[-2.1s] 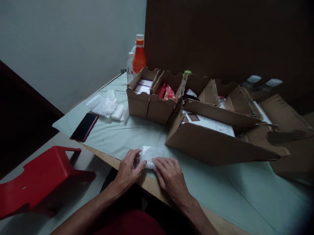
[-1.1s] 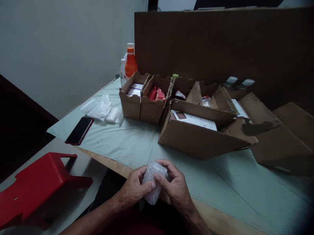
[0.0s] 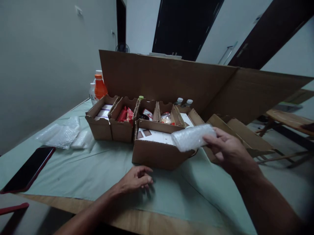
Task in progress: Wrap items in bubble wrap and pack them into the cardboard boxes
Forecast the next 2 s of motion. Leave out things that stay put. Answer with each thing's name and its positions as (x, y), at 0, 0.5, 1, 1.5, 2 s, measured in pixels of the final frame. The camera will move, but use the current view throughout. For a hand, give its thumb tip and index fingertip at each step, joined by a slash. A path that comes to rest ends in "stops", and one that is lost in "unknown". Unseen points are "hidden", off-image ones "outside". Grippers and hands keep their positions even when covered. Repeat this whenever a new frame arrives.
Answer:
folded bubble wrap piece: (193, 138) (185, 138) (181, 143) (179, 144) (220, 135)
left hand: (153, 180)/(152, 175) (152, 177)/(153, 173) (152, 177)/(154, 173) (153, 177)/(154, 173) (132, 155)/(125, 141)
right hand: (199, 135)/(195, 133) (182, 132)/(185, 128) (180, 141)/(187, 144) (180, 141)/(184, 147) (192, 159)/(193, 148)

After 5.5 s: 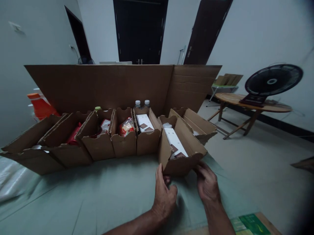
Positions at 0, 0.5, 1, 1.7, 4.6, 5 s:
cardboard bin with white carton: (179, 148) (173, 135) (170, 133) stops
clear bubble wrap sheet: (17, 185) (17, 185) (17, 185) (17, 185) (14, 182) (77, 211)
left hand: (176, 188)/(161, 165) (172, 167)/(160, 150) (146, 200)/(151, 186) outside/(138, 221) (18, 190)/(24, 190) outside
right hand: (196, 162)/(190, 159) (176, 165)/(177, 158) (174, 164)/(171, 163) (159, 152)/(158, 152) unknown

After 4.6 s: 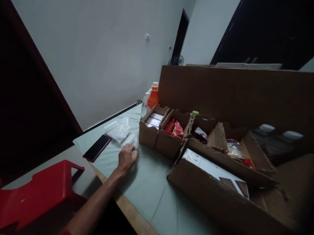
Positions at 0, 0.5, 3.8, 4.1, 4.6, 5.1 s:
clear bubble wrap sheet: (130, 142) (163, 202) hidden hidden (141, 162) (131, 127)
long bubble wrap strip: (119, 131) (119, 131) (118, 118) (114, 112) (104, 112) (98, 119)
left hand: (134, 151)/(136, 153) outside (116, 108)/(116, 110) (108, 101)/(107, 103) (92, 102)/(94, 103) (87, 111)/(90, 113)

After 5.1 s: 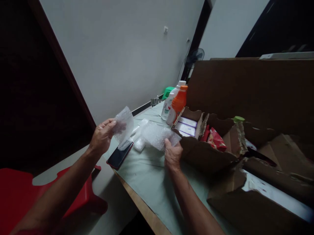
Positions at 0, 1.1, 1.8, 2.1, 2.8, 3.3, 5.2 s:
clear bubble wrap sheet: (159, 136) (162, 152) stops
long bubble wrap strip: (124, 125) outside outside outside outside outside outside
left hand: (118, 121)/(119, 122) outside outside (175, 226)/(182, 216) (190, 222)/(198, 231) outside outside

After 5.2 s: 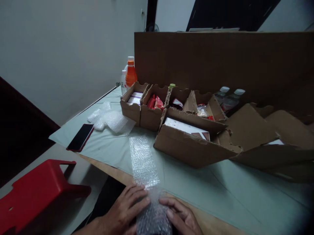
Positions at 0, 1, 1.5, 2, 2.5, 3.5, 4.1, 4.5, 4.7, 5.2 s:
long bubble wrap strip: (147, 180) (138, 162) (137, 160) (141, 164) (140, 163) (141, 159) (153, 182) (160, 191) (194, 184) (266, 131)
left hand: (137, 213)/(150, 200) (133, 183)/(137, 175) (132, 181)/(135, 171) (132, 168)/(133, 161) (133, 177)/(136, 168) (130, 168)/(130, 158) (150, 188)/(154, 183) (158, 195)/(160, 194) (162, 169)/(165, 171) (162, 156)/(164, 159)

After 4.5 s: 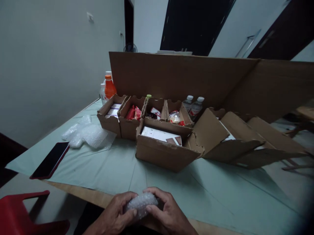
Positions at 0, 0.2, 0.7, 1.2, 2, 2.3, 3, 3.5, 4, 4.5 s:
cardboard bin with white carton: (166, 146) (166, 146) (166, 146) (166, 146) (166, 146) (166, 146) (167, 147) (152, 148) (155, 142) (180, 149)
long bubble wrap strip: (141, 204) (170, 188) (213, 130) (189, 141) (184, 144) (187, 145) (186, 144) (186, 144) (186, 144) hidden
left hand: (137, 209)/(141, 208) (141, 179)/(144, 180) (142, 164)/(145, 167) (142, 165)/(146, 167) (142, 165)/(146, 166) (142, 165)/(145, 166) (146, 155)/(142, 140) (129, 161)/(124, 145) (128, 156)/(122, 139) (148, 167)/(140, 145)
right hand: (149, 206)/(143, 195) (180, 188)/(177, 179) (217, 122)/(220, 128) (191, 141)/(194, 139) (183, 139)/(185, 141) (192, 139)/(189, 139) (185, 160)/(185, 157) (176, 166)/(175, 160) (185, 164)/(185, 158) (205, 174)/(206, 170)

